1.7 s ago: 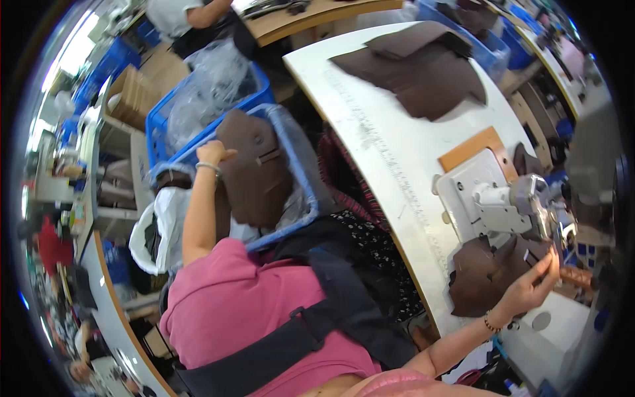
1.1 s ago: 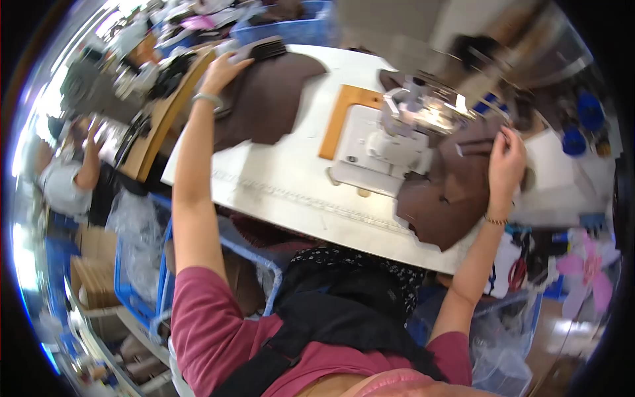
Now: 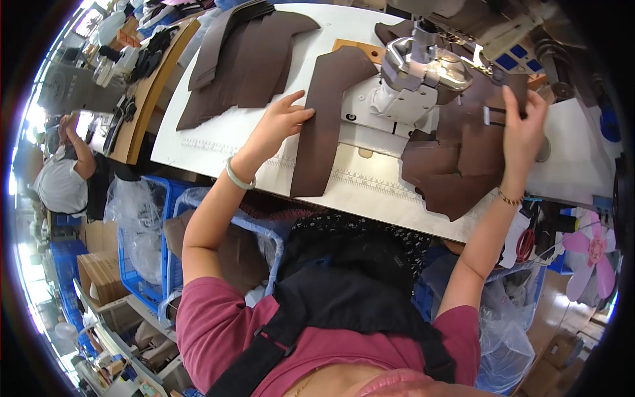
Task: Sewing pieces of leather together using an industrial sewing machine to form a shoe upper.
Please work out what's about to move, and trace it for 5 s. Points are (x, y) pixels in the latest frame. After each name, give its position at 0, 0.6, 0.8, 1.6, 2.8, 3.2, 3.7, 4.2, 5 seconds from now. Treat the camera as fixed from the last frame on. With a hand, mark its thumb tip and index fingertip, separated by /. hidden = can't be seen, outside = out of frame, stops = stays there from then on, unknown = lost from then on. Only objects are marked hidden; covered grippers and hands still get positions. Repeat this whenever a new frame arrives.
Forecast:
long curved brown leather strip: (323, 111) (327, 115) (324, 113) (375, 151) (397, 144) (397, 151) (398, 153) (402, 144) (399, 144)
brown leather panel with round badge: (480, 134) (476, 159) (457, 149) (439, 156) (449, 140) (456, 153) (456, 153) (456, 145) (455, 147)
left hand: (309, 108)/(304, 95) (324, 69)/(330, 80) (326, 70)/(330, 77) (368, 135)/(297, 73) (375, 133)/(406, 95) (379, 137)/(414, 102) (369, 134)/(420, 100) (361, 125)/(424, 91) (357, 125)/(421, 91)
right hand: (505, 88)/(522, 91) (510, 138)/(500, 110) (484, 125)/(479, 102) (452, 119)/(457, 106) (459, 103)/(448, 90) (461, 109)/(451, 91) (463, 111)/(452, 92) (465, 104)/(454, 87) (461, 106)/(450, 87)

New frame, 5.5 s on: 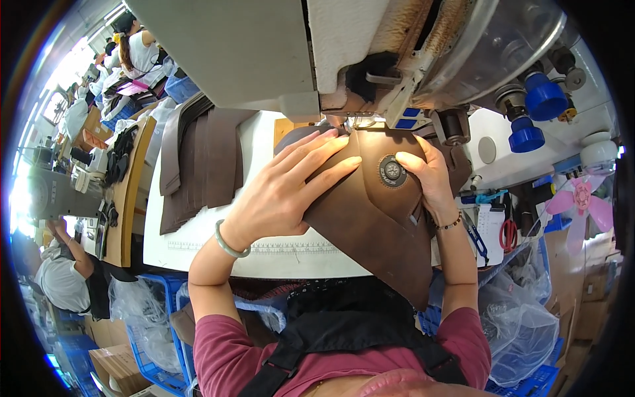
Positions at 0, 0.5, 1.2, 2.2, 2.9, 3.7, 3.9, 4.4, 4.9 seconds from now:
long curved brown leather strip: (347, 216) (347, 216) (345, 212) (346, 222) (347, 224) (346, 210) (348, 207) (346, 191) (359, 177)
brown leather panel with round badge: (399, 197) (398, 197) (397, 197) (391, 197) (393, 195) (398, 187) (399, 183) (398, 172) (400, 160)
left hand: (308, 207)/(352, 162) (307, 207)/(353, 162) (302, 204)/(349, 158) (334, 207)/(347, 181) (336, 196)/(347, 178) (338, 189)/(350, 169) (338, 188)/(349, 168) (336, 174)/(347, 154) (337, 169)/(343, 135)
right hand: (398, 155)/(385, 139) (397, 157)/(386, 141) (396, 151)/(386, 138) (385, 172)/(371, 136) (390, 162)/(374, 139) (399, 135)/(400, 140) (399, 133)/(406, 140) (407, 119)/(406, 123) (403, 138)/(392, 127)

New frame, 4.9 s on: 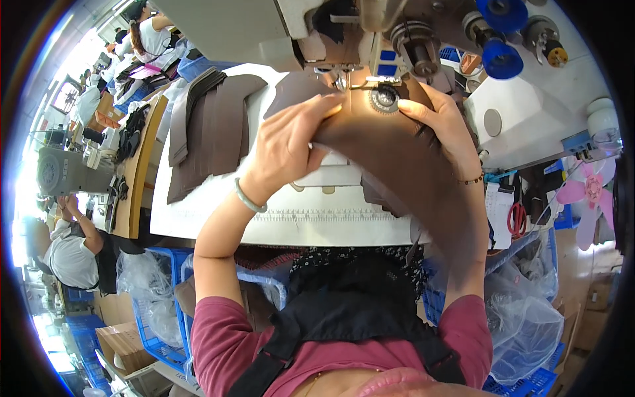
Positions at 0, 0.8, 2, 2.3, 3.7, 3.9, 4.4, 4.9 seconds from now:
long curved brown leather strip: (352, 137) (345, 160) (350, 145) (349, 139) (343, 139) (343, 143) (322, 138) (326, 137)
brown leather panel with round badge: (399, 127) (394, 131) (396, 124) (394, 120) (395, 131) (393, 130) (381, 133) (382, 135)
left hand: (331, 131)/(334, 95) (334, 143)/(345, 128) (341, 136)/(350, 115) (338, 137)/(352, 112) (337, 150)/(349, 113) (338, 156)/(348, 115) (326, 136)/(336, 106) (331, 155)/(347, 134)
right hand: (400, 104)/(390, 95) (398, 100)/(386, 95) (403, 90)/(394, 87) (403, 89)/(398, 80) (404, 99)/(397, 92) (406, 97)/(399, 90) (395, 122)/(380, 115) (397, 120)/(384, 118)

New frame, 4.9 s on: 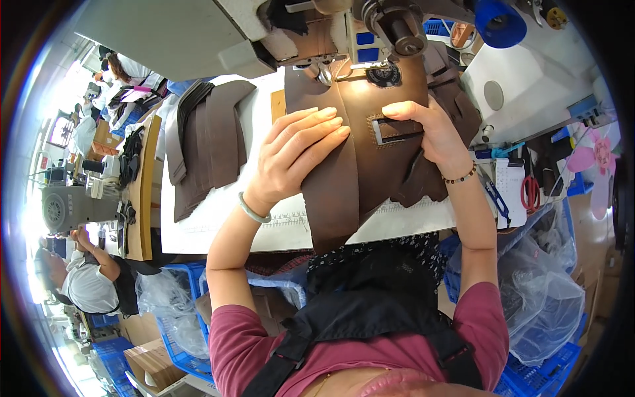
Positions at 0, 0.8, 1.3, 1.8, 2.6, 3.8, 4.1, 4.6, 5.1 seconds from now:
long curved brown leather strip: (321, 134) (318, 124) (316, 110) (314, 105) (317, 106) (313, 99) (312, 96) (311, 96) (311, 90)
brown leather panel with round badge: (381, 123) (385, 124) (382, 113) (380, 105) (382, 104) (377, 99) (376, 98) stops
left hand: (330, 152)/(342, 127) (333, 152)/(345, 135) (326, 142)/(337, 119) (322, 136)/(332, 108) (314, 152)/(332, 123) (314, 139)/(327, 108) (315, 140)/(323, 102) (312, 157)/(328, 124) (313, 147)/(328, 115)
right hand: (394, 105)/(380, 105) (395, 111)/(384, 101) (391, 97)/(381, 88) (394, 84)/(384, 80) (390, 88)/(385, 80) (391, 76)/(401, 78) (385, 96)/(398, 66) (381, 100)/(395, 66) (379, 90)/(391, 62)

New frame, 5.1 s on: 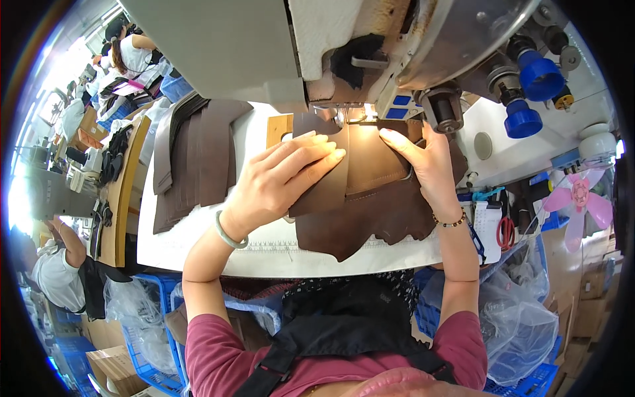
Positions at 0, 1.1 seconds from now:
right hand: (384, 136)/(396, 107) (417, 158)/(396, 142)

